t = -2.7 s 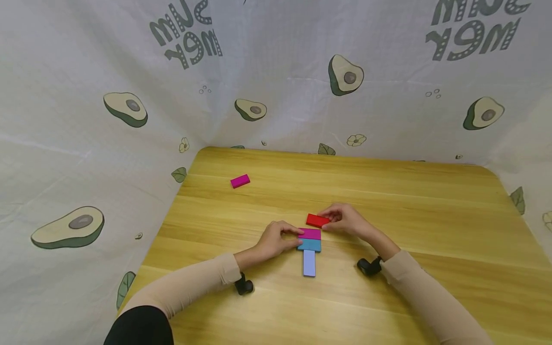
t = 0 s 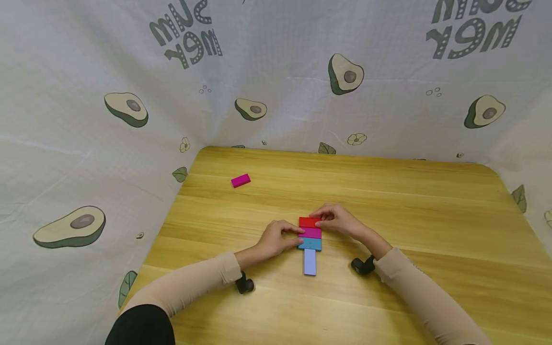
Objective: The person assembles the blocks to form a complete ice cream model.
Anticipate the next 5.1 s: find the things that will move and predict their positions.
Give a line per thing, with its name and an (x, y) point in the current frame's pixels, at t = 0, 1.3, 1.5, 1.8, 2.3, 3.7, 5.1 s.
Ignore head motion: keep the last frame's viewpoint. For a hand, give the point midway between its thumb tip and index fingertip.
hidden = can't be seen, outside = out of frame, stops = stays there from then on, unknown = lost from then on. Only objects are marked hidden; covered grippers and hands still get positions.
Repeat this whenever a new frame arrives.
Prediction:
left hand: (314, 238) (313, 233) (306, 224) (290, 201) (265, 180) (243, 182) (250, 184)
right hand: (324, 222) (329, 229) stops

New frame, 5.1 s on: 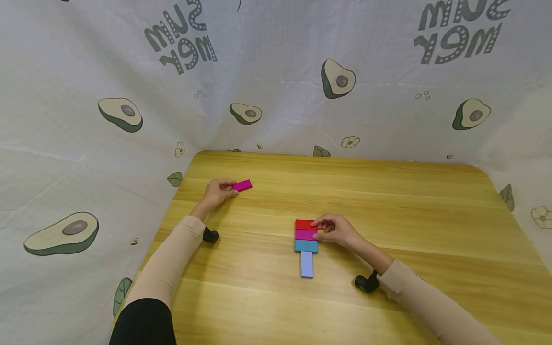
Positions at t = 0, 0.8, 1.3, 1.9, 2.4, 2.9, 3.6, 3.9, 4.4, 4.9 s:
magenta rectangular block: (242, 186) (253, 190) (259, 193) (271, 197) (278, 200) (285, 205) (293, 211) (295, 214) (299, 215) (302, 216)
left hand: (245, 187) (257, 192) (263, 194) (274, 198) (282, 202) (289, 206) (295, 212) (298, 215) (301, 216) (305, 216)

